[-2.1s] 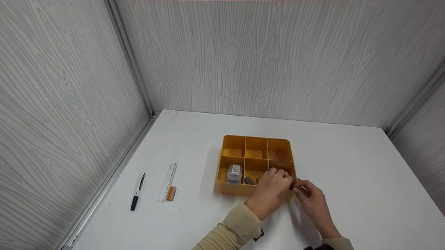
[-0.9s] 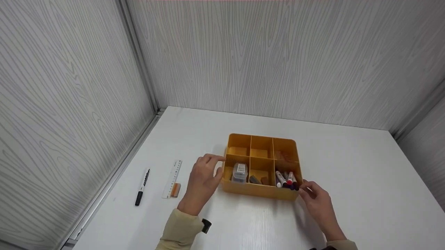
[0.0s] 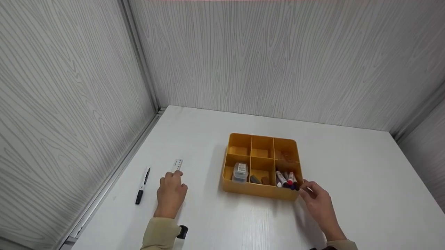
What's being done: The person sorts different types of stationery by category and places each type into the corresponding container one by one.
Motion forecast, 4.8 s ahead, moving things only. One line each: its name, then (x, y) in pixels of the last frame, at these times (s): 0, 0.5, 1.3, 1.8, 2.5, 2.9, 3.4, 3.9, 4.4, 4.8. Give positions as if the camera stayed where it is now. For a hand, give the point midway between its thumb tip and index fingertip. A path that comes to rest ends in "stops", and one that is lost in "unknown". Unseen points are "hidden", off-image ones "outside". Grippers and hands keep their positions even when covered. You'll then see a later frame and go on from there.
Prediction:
orange and gray eraser: hidden hidden hidden hidden (198, 173) (217, 165) hidden hidden hidden hidden
left hand: (180, 176) (176, 182) (177, 181) (182, 179) (196, 167) (216, 159) (241, 158) (260, 165) (266, 169) (264, 171)

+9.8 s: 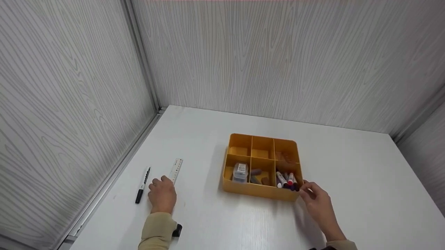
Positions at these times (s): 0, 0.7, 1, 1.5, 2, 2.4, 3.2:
clear plastic ruler: (173, 176) (175, 178) (176, 176) (184, 174) (197, 166) (214, 156) hidden
left hand: (164, 181) (171, 183) (173, 184) (179, 182) (189, 172) (204, 162) unknown

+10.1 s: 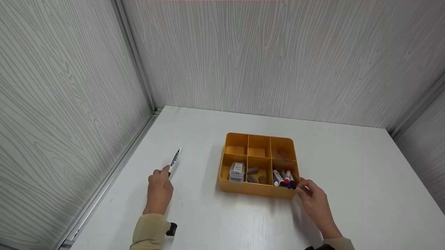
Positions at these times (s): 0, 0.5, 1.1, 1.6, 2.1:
white marker with black cap: (171, 165) (199, 155) (232, 160) (267, 168) hidden
left hand: (165, 168) (190, 158) (222, 160) (257, 167) unknown

